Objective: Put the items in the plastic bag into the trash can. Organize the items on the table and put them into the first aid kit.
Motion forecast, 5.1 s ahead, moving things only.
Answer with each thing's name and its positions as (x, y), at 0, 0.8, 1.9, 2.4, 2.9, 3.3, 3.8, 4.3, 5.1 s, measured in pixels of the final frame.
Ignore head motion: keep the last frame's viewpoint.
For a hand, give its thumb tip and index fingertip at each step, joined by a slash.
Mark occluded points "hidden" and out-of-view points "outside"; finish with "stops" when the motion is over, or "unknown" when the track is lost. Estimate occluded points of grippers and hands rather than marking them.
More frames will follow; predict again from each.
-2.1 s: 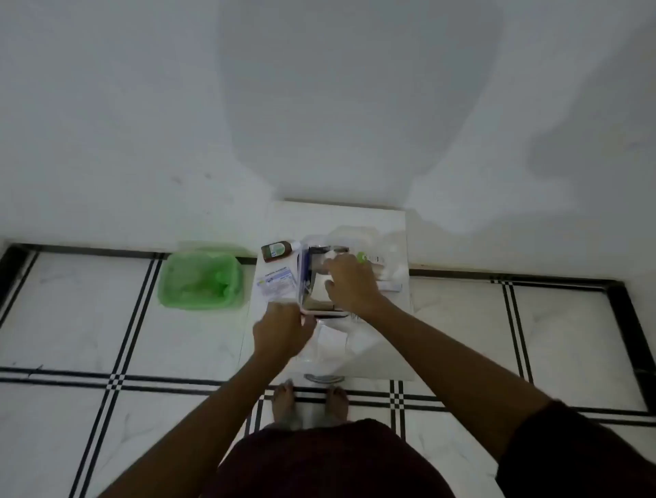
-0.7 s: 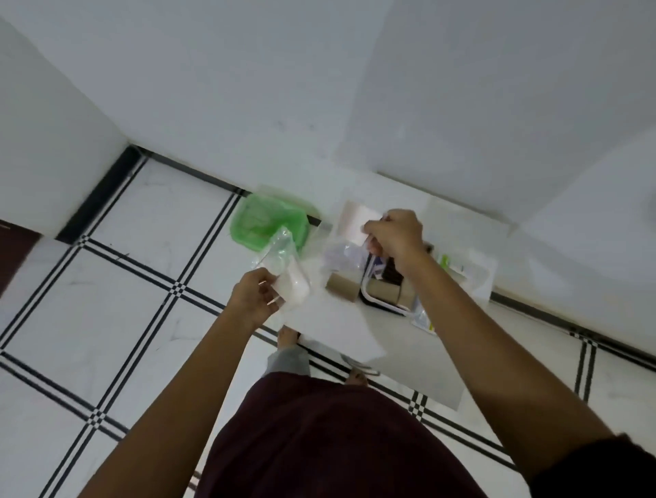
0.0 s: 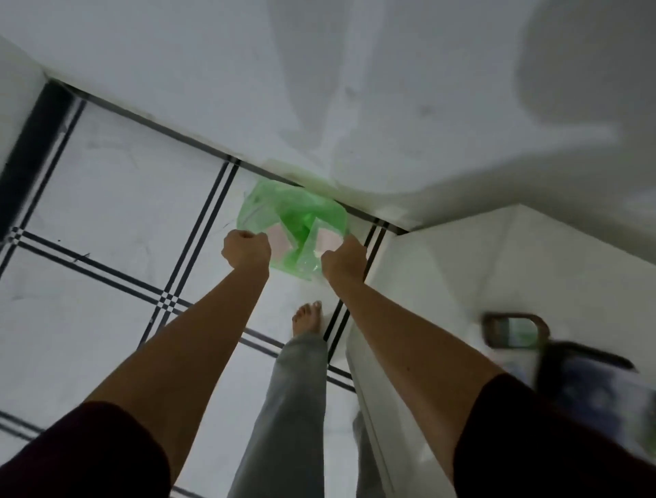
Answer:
tan bandage roll: outside outside outside (517, 488) outside (624, 497) (577, 479) stops
left hand: (259, 244)/(259, 241) (321, 253)/(318, 234) outside/(524, 465) outside/(495, 472) outside outside/(655, 493) outside (545, 468)/(543, 446) (539, 363)/(545, 315)
right hand: (333, 258)/(342, 246) (350, 274)/(356, 254) outside outside outside outside outside (628, 471)/(642, 432) outside

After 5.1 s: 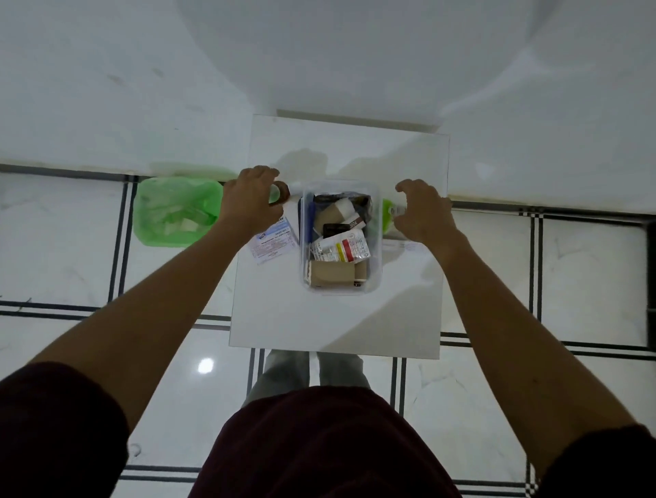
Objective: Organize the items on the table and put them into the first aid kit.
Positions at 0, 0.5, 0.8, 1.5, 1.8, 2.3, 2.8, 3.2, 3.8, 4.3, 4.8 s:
brown medicine bottle with white cap: (276, 193) (275, 191) (277, 176) (339, 244) (332, 250) stops
cotton swab jar with green lid: (395, 216) (392, 208) (404, 184) (337, 203) (331, 215) (341, 216) stops
white and blue printed packet: (273, 240) (273, 240) (273, 240) (273, 240) (273, 240) (276, 242) (275, 241) (266, 237) (337, 288) (333, 300) (333, 300)
long narrow white box: (404, 245) (404, 245) (404, 245) (404, 245) (404, 245) (404, 245) (396, 242) (413, 240) (374, 243) (375, 245) (371, 260)
left hand: (277, 207)/(273, 175) (274, 205)/(265, 191) (279, 192)/(268, 169) (333, 258)/(331, 247) (316, 262)/(315, 258) (278, 258)/(268, 224) (279, 257)/(253, 225) (270, 239)/(259, 251) (323, 257)/(329, 244) (324, 254)/(329, 242) (309, 245)/(307, 218)
right hand: (402, 219)/(399, 189) (389, 225)/(390, 201) (400, 206)/(414, 175) (331, 217)/(332, 183) (337, 228)/(335, 206) (405, 232)/(394, 206) (405, 253)/(404, 246) (405, 235)/(419, 230) (360, 246)/(379, 234) (372, 237)/(377, 210) (369, 228)/(375, 222)

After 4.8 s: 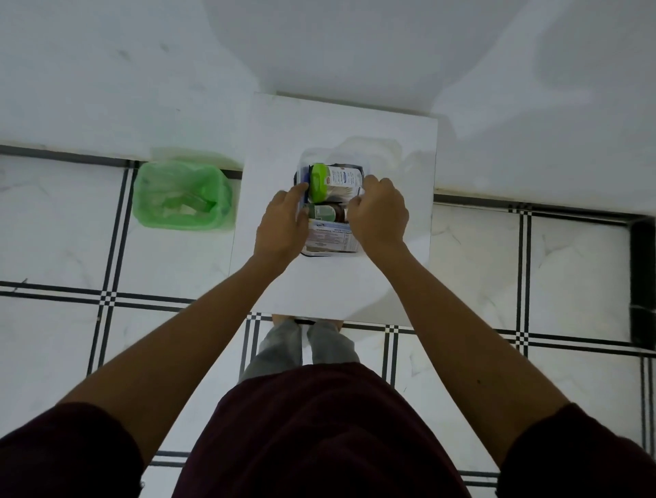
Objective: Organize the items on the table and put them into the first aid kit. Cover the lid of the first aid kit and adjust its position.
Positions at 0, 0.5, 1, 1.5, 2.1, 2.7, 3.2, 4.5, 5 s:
long narrow white box: (360, 211) (355, 223) (354, 227) (356, 227) (346, 219) (333, 209) (333, 209) hidden hidden
clear plastic first aid container: (334, 203) (334, 203) (334, 203) (334, 203) (334, 203) (325, 201) (303, 199) hidden hidden
black lid with first aid label: hidden hidden hidden hidden hidden hidden (347, 211) (322, 196) (320, 194)
left hand: (304, 207)/(303, 183) (323, 185)/(322, 169) (318, 187)/(317, 165) (317, 188)/(316, 166) (315, 210)/(308, 172) (282, 205)/(288, 202) (262, 209)/(272, 194) (289, 178)/(287, 174) (288, 179)/(286, 199)
right hand: (360, 192)/(367, 188) (357, 191)/(361, 192) (357, 196)/(361, 189) (353, 195)/(355, 202) (340, 224)/(359, 192) (375, 218)/(368, 228) (369, 227)/(371, 232) (354, 194)/(355, 204) (355, 193)/(359, 206)

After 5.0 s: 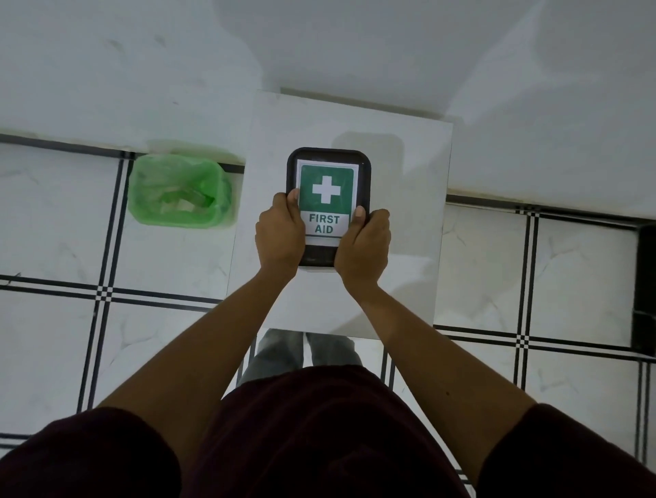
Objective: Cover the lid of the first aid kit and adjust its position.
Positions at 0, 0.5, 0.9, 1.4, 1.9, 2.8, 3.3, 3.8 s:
left hand: (291, 191)/(289, 211) (278, 186)/(279, 203) (294, 193)/(295, 216) (291, 200)/(289, 220) (289, 210)/(293, 231) (285, 171)/(298, 200) (289, 156)/(292, 173) (298, 143)/(298, 161)
right hand: (363, 208)/(367, 220) (353, 203)/(368, 193) (376, 202)/(372, 207) (369, 204)/(365, 206) (364, 214)/(363, 229) (376, 169)/(352, 202) (361, 161)/(360, 178) (360, 148)/(349, 162)

